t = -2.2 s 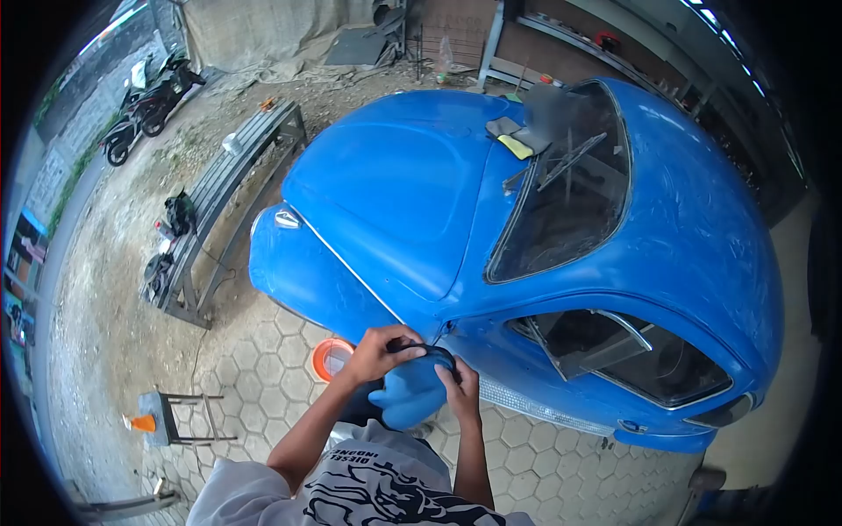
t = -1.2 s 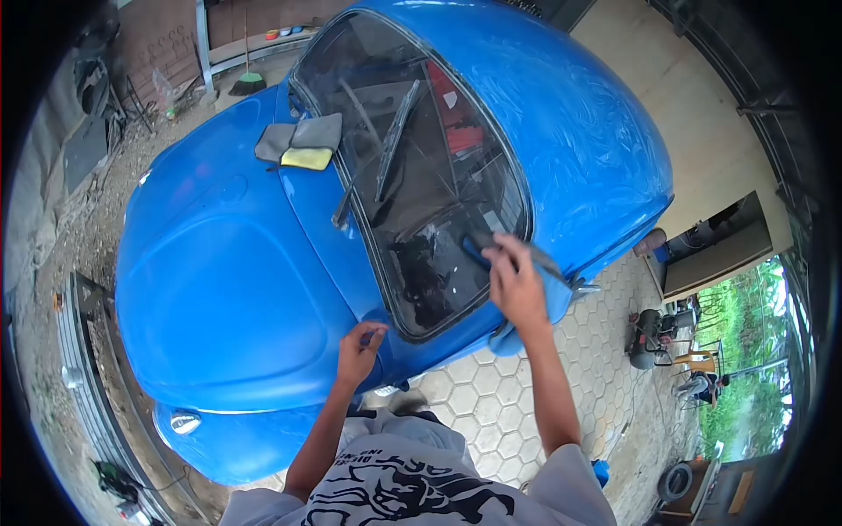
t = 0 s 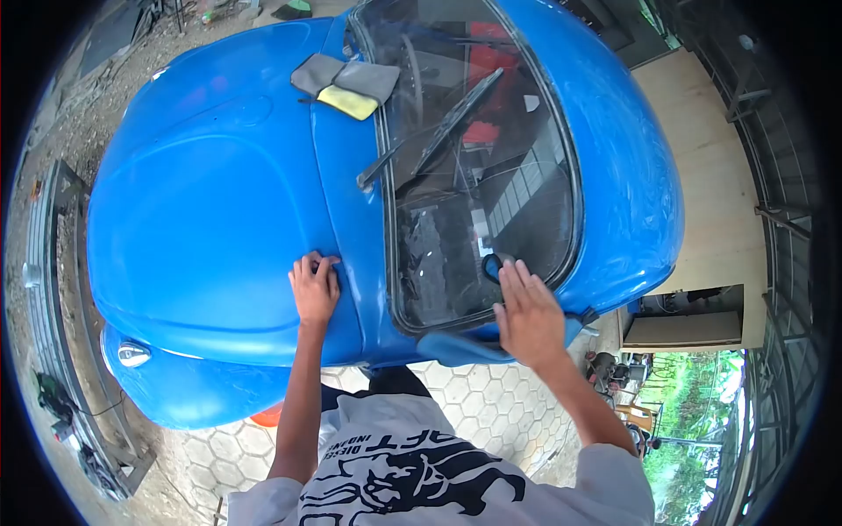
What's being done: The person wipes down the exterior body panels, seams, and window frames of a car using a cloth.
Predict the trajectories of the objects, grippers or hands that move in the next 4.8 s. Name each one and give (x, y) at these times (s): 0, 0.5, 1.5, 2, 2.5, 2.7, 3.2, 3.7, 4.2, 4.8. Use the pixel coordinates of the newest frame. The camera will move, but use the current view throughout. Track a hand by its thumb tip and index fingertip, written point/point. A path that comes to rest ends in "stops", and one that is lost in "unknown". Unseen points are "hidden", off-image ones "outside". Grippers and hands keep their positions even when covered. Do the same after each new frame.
blue cloth with dark trim: (487, 342) (404, 357) (554, 332) (619, 293) (612, 333) (635, 336) (647, 318) (656, 298) (656, 283) (663, 277)
left hand: (329, 271)/(335, 260) (329, 273)/(336, 262) (377, 279)/(385, 271) (540, 309)/(537, 303) (529, 305)/(520, 294) (540, 312)/(526, 298) (530, 319)/(515, 298) (641, 306)/(631, 298) (666, 282)/(656, 283) (678, 269)/(676, 268)
right hand: (507, 303)/(506, 268) (396, 308)/(399, 279) (609, 280)/(636, 260) (659, 288)/(659, 284) (620, 319)/(621, 317) (652, 298)/(654, 297) (658, 290)/(659, 291) (676, 270)/(675, 271) (676, 261)/(676, 261) (671, 258)/(671, 258)

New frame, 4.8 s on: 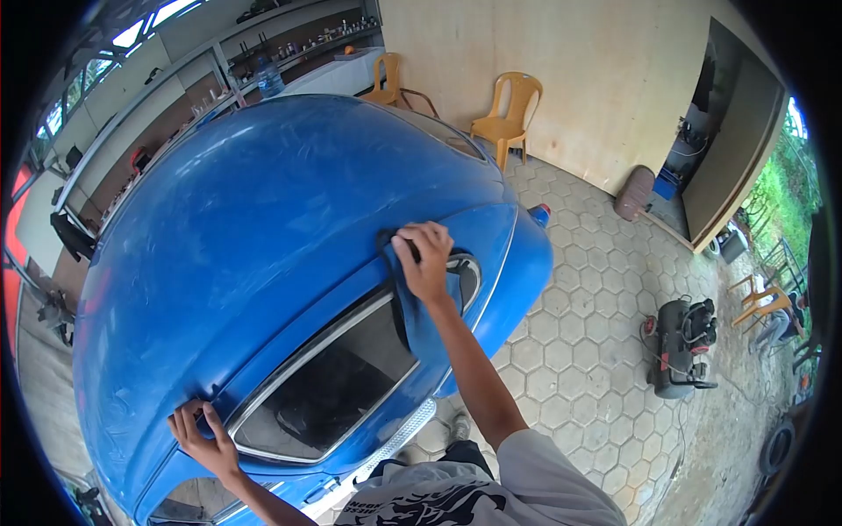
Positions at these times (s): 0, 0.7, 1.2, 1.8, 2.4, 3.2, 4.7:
blue cloth with dark trim: (417, 310) (485, 257) (471, 199) (482, 197) (475, 216) (453, 181) (421, 119)
left hand: (202, 407)/(200, 409) (235, 372)/(232, 375) (218, 367)/(213, 376) (366, 242)/(352, 246) (423, 180)/(409, 178) (382, 184)/(364, 193) (350, 145)/(321, 153)
right hand: (396, 240)/(401, 235) (482, 203)/(483, 202) (418, 173)/(416, 164) (416, 166)/(411, 168) (421, 165)/(409, 159) (430, 163)/(431, 156) (431, 156)/(396, 147)

